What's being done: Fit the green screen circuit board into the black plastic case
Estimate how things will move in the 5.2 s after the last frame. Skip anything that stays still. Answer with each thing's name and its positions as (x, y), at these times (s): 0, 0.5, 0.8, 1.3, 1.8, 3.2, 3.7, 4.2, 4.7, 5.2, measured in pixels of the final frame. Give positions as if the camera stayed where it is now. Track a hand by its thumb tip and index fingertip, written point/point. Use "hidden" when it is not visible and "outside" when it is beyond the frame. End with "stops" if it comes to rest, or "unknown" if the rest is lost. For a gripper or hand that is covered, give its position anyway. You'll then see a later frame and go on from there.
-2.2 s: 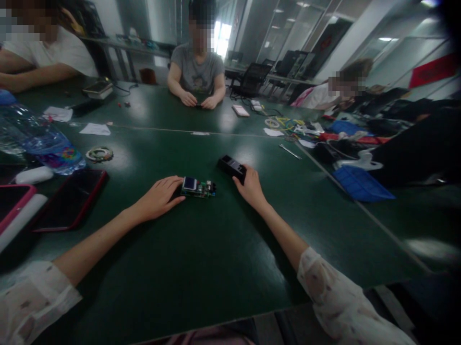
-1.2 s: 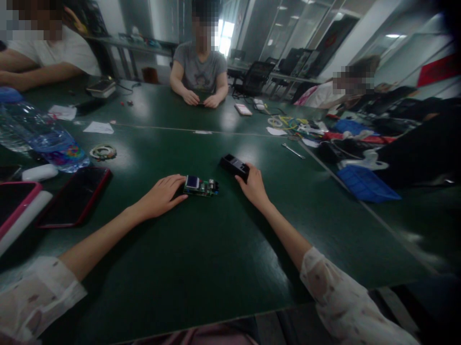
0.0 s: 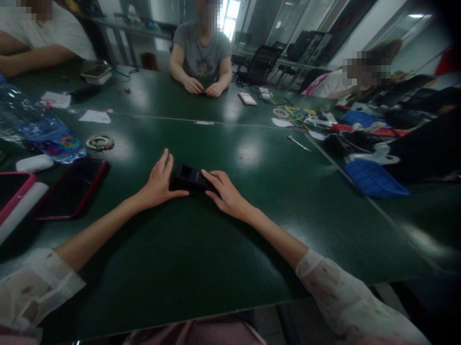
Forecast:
black plastic case: (195, 179) (196, 183) (196, 182) (198, 179) (198, 180) (200, 177) (201, 177) (203, 175) (207, 171) (212, 165)
left hand: (188, 194)/(174, 152) (192, 200)/(192, 165) (189, 195)/(190, 165) (189, 190)/(190, 163) (188, 189)/(190, 166) (187, 190)/(187, 169) stops
right hand: (208, 193)/(202, 171) (207, 193)/(201, 172) (208, 194)/(202, 172) (211, 193)/(205, 172) (211, 192)/(206, 172) (212, 189)/(208, 170) (213, 188)/(209, 168) (215, 187)/(212, 166) (217, 183)/(217, 163) (220, 180)/(222, 159)

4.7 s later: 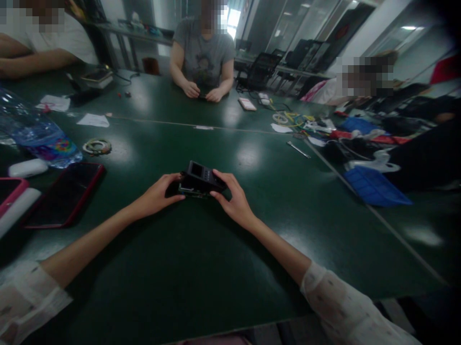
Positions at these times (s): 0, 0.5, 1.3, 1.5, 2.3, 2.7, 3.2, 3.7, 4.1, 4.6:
black plastic case: (204, 178) (210, 173) (226, 164) (232, 165) (229, 168) (227, 165) (199, 180) (193, 188) stops
right hand: (214, 191)/(214, 170) (218, 188)/(220, 167) (231, 178)/(236, 159) (236, 176)/(241, 159) (235, 179)/(237, 163) (230, 178)/(235, 160) (213, 193)/(211, 171) (208, 201)/(202, 179) stops

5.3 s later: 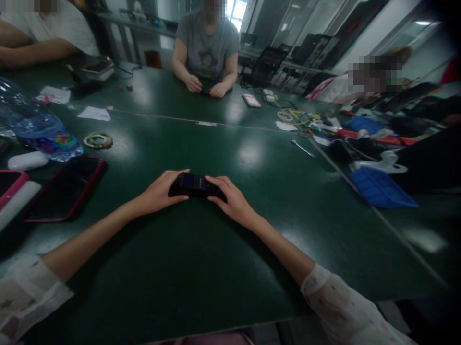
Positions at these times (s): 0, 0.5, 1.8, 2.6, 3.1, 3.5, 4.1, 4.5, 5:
black plastic case: (197, 184) (198, 184) (199, 182) (200, 182) (200, 181) (201, 180) (203, 178) (205, 177) (209, 173)
right hand: (212, 198)/(206, 177) (212, 197)/(207, 177) (213, 196)/(209, 175) (213, 195)/(210, 174) (214, 195)/(211, 174) (214, 195)/(212, 173) (216, 193)/(214, 171) (216, 193)/(216, 171) (218, 190)/(219, 168)

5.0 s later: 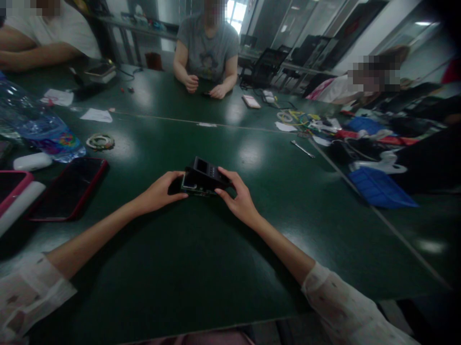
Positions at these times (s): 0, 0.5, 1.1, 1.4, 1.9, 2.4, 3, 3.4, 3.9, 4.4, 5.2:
black plastic case: (209, 173) (230, 161) (228, 167) (227, 167) (230, 167) (231, 167) (234, 164) (209, 175) (198, 185) stops
right hand: (218, 189)/(219, 168) (235, 176)/(240, 158) (234, 179)/(236, 162) (233, 180)/(235, 162) (233, 179)/(243, 160) (234, 177)/(242, 163) (235, 175)/(244, 161) (218, 189)/(224, 167) (212, 200)/(210, 174) stops

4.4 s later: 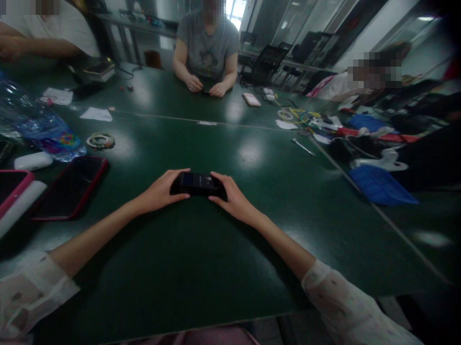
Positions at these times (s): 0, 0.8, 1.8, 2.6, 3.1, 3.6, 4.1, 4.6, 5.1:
black plastic case: (200, 183) (200, 183) (201, 183) (202, 182) (202, 181) (204, 180) (205, 178) (206, 177) (208, 175)
right hand: (212, 198)/(211, 172) (212, 196)/(212, 174) (213, 195)/(213, 174) (214, 194)/(214, 173) (214, 193)/(215, 172) (214, 192)/(217, 171) (215, 192)/(218, 170) stops

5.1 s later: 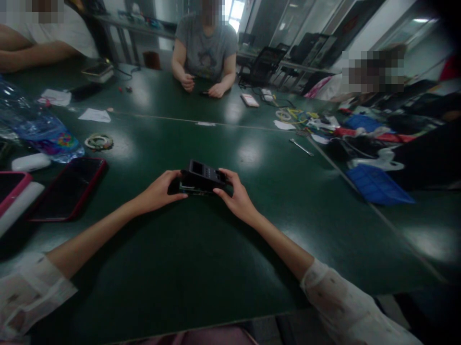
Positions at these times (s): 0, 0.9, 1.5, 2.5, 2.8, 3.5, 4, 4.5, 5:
black plastic case: (206, 175) (212, 169) (232, 158) (232, 166) (232, 165) (234, 166) (233, 166) (235, 163) (208, 172)
right hand: (215, 189)/(219, 169) (220, 184)/(226, 165) (235, 173)/(246, 158) (234, 178)/(246, 158) (234, 176)/(245, 158) (235, 174)/(244, 162) (236, 175)/(244, 162) (237, 172)/(247, 161) (217, 188)/(223, 167)

